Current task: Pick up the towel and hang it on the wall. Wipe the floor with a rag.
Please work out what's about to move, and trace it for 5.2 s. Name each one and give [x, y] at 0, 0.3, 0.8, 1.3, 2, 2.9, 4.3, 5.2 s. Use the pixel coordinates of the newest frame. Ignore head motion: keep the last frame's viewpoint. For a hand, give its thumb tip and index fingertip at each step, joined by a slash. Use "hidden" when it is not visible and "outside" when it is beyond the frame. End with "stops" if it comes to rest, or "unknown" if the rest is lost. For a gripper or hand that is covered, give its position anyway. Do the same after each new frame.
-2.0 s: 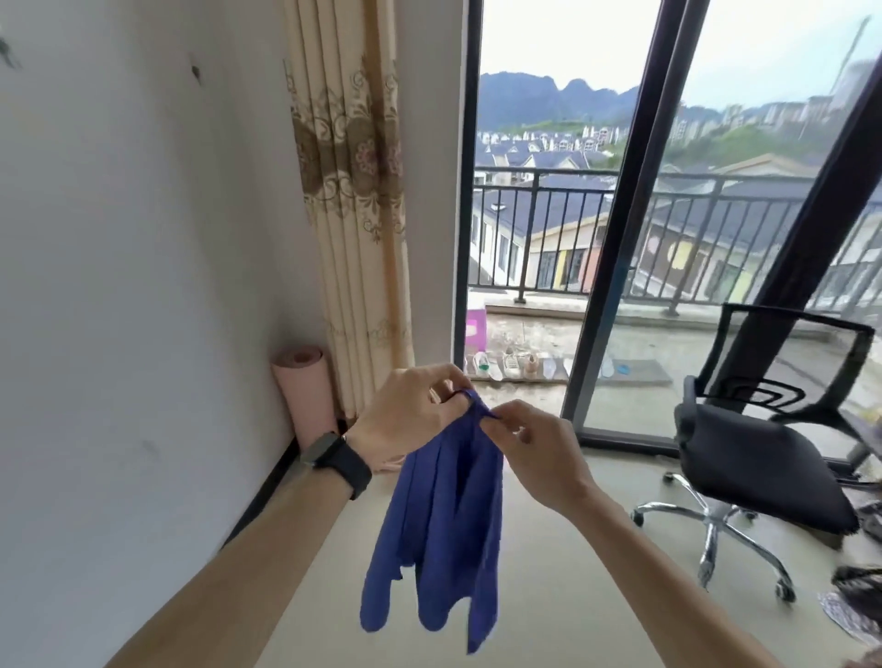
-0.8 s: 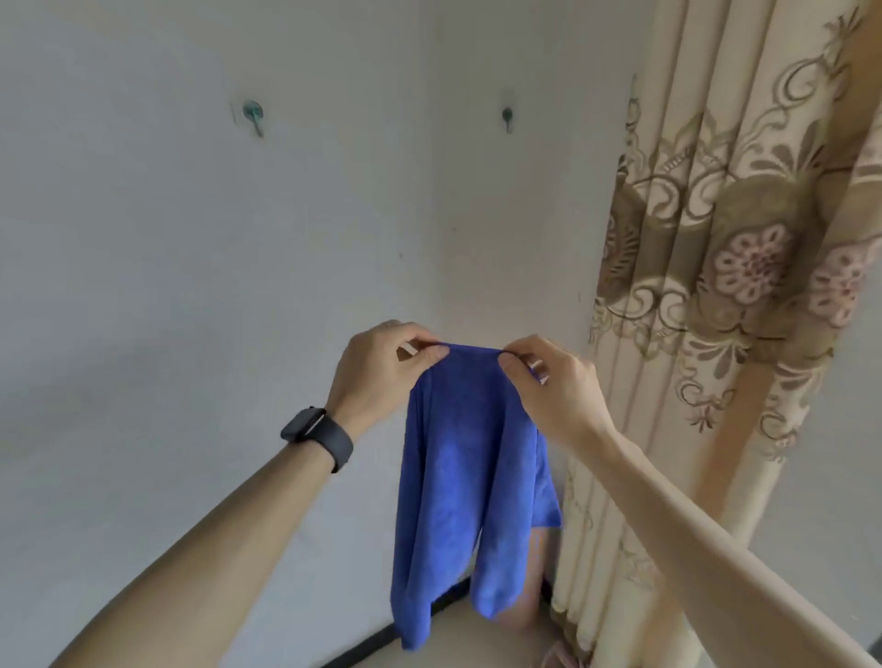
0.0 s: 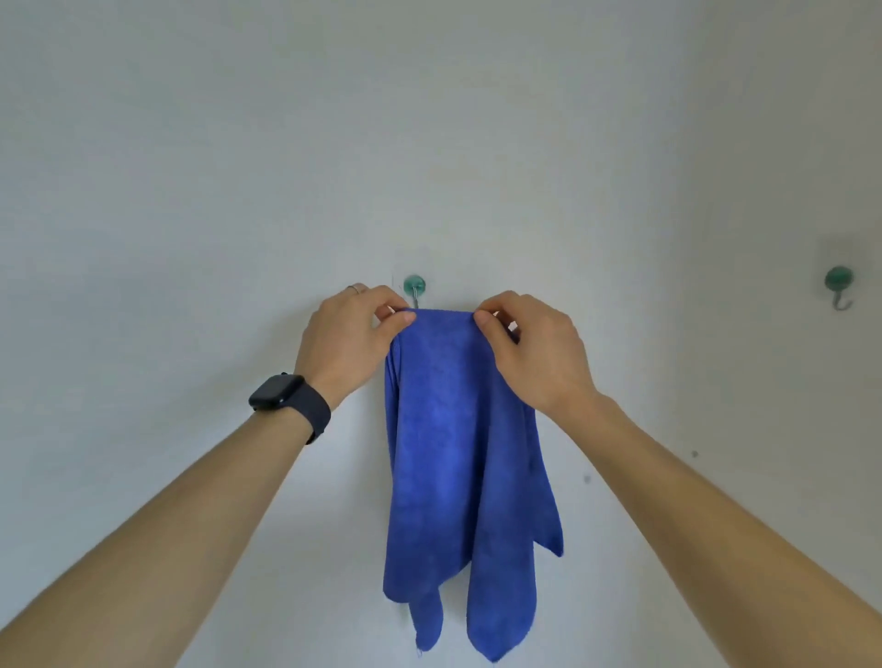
blue towel: [462, 468] [420, 428] [427, 436] [422, 465] [410, 445] stops
left hand: [409, 310]/[406, 313] [375, 270]/[369, 274] [377, 300]/[384, 300] [389, 359]/[401, 335] outside unknown
right hand: [487, 312]/[478, 321] [458, 271]/[460, 279] [472, 328]/[448, 306] [436, 374]/[427, 337] outside unknown

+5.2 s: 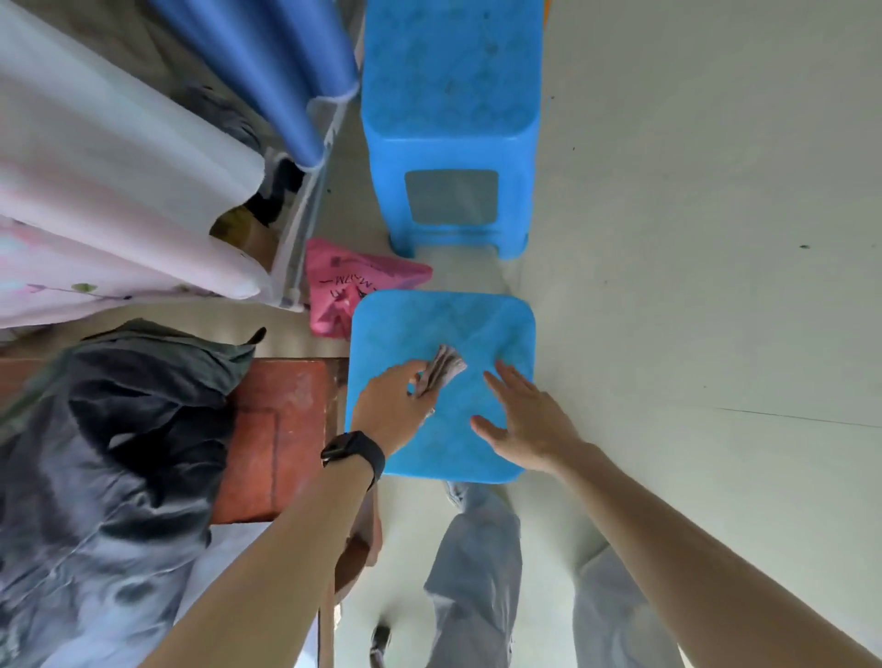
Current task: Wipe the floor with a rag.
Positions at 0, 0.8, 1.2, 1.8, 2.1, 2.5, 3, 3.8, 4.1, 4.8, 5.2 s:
small grey rag: [438, 372] hidden hidden hidden hidden outside outside outside outside outside outside

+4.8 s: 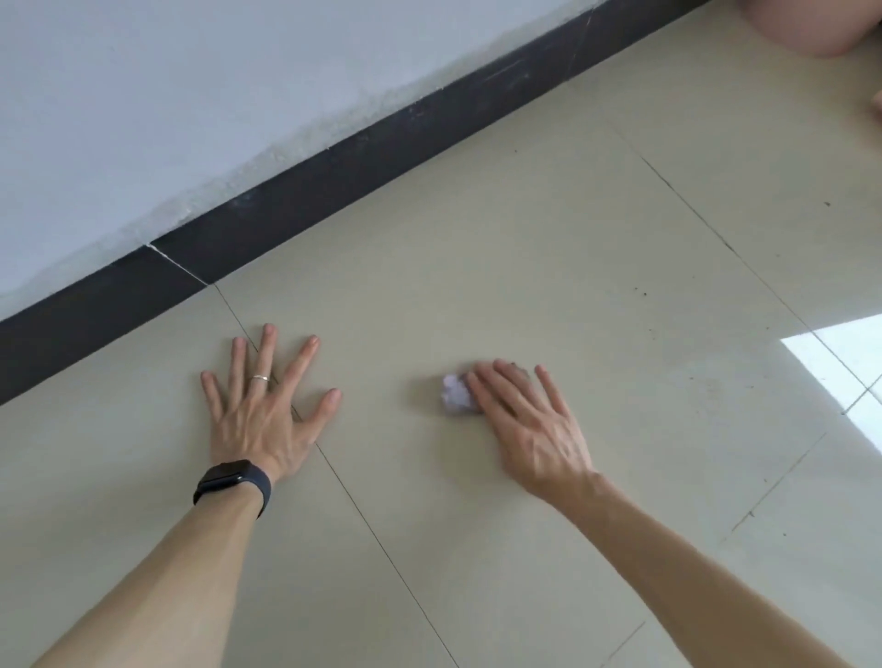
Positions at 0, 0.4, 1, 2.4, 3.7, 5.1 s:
small grey rag: [471, 391] [405, 334] [382, 235] [409, 505] [565, 558] [269, 544]
left hand: [330, 391]/[306, 338] [328, 390]/[306, 336] [329, 391]/[306, 335] [327, 392]/[306, 340] [352, 513]/[332, 451] [211, 521]/[175, 464]
right hand: [507, 418]/[481, 373] [420, 369]/[403, 325] [401, 255]/[394, 216] [449, 539]/[415, 488] [570, 602]/[572, 553] [316, 544]/[268, 520]

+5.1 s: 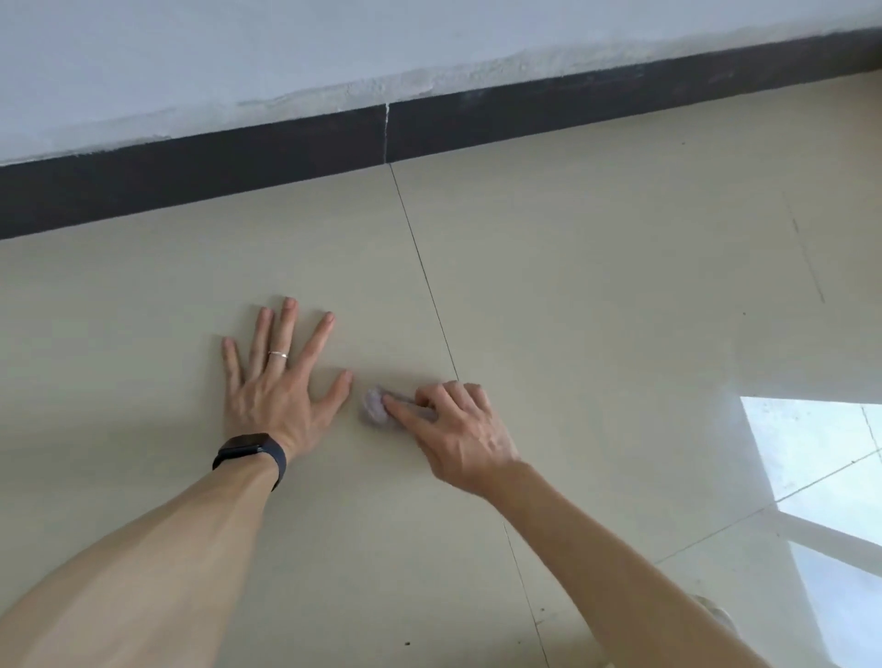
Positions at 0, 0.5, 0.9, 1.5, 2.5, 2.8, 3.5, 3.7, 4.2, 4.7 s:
small grey rag: [389, 409] [365, 332] [379, 218] [353, 216] [435, 293] [427, 306] [455, 200] [236, 268] [248, 249] [339, 362]
left hand: [343, 374]/[322, 315] [344, 372]/[323, 312] [342, 374]/[321, 312] [340, 373]/[319, 312] [343, 372]/[321, 312] [347, 371]/[330, 313] [191, 321]/[139, 270] stops
right hand: [425, 422]/[396, 389] [393, 348]/[371, 313] [394, 244]/[386, 201] [380, 243]/[369, 195] [440, 321]/[442, 281] [443, 322]/[436, 286] [459, 224]/[472, 200] [264, 285]/[238, 251] [275, 261]/[251, 232] [365, 368]/[333, 348]

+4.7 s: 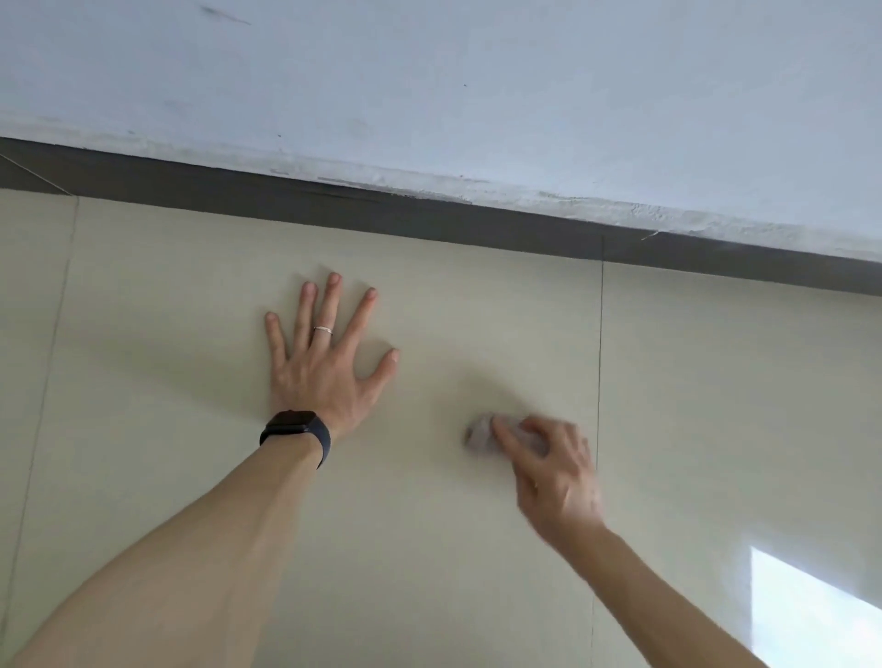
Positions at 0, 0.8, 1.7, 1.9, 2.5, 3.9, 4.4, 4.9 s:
small grey rag: [499, 437] [621, 465] outside outside [512, 667] [430, 533] [547, 452] [474, 389]
left hand: [388, 351]/[364, 290] [389, 357]/[366, 299] [436, 548]/[450, 489] [434, 547]/[447, 488] [444, 561]/[458, 495] [273, 615]/[201, 525] [281, 596]/[215, 504] [304, 552]/[265, 470]
right hand: [522, 452]/[499, 421] [632, 491]/[628, 455] outside outside outside/[529, 656] [443, 576]/[444, 514] [554, 487]/[555, 440] [493, 420]/[490, 378]

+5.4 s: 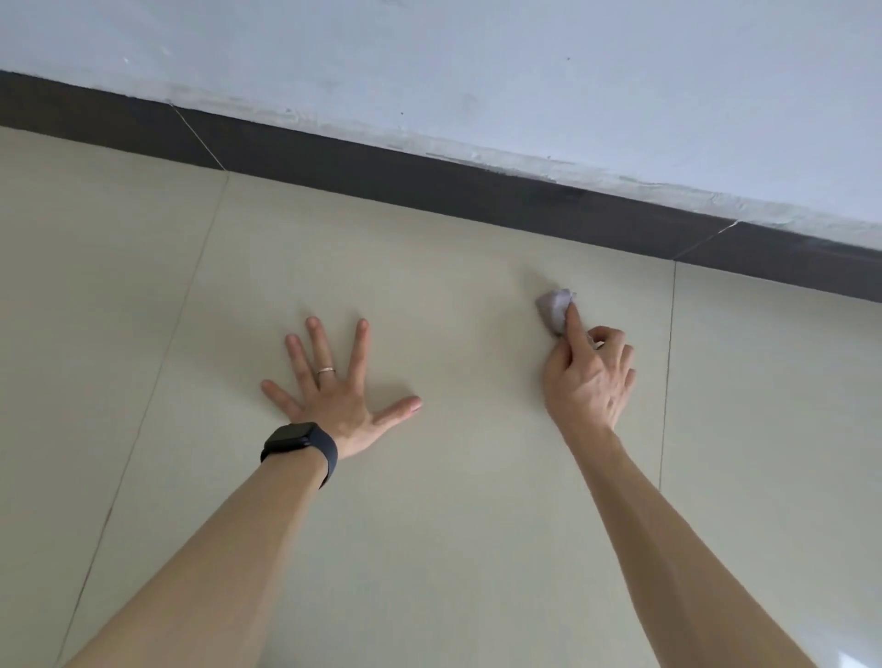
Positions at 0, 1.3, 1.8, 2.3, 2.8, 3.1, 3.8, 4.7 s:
small grey rag: [560, 314] [439, 402] [353, 544] outside [366, 573] [338, 508] [398, 343] [385, 297]
left hand: [423, 402]/[359, 323] [365, 387]/[359, 341] [293, 515]/[289, 459] [290, 519]/[288, 460] [294, 524]/[292, 464] [278, 528]/[286, 464] [285, 457]/[285, 392] [217, 289]/[222, 236]
right hand: [567, 352]/[569, 310] [462, 422]/[451, 389] [395, 565]/[363, 524] outside/[361, 647] [395, 596]/[374, 552] [378, 514]/[342, 482] [410, 372]/[407, 328] [396, 321]/[405, 287]

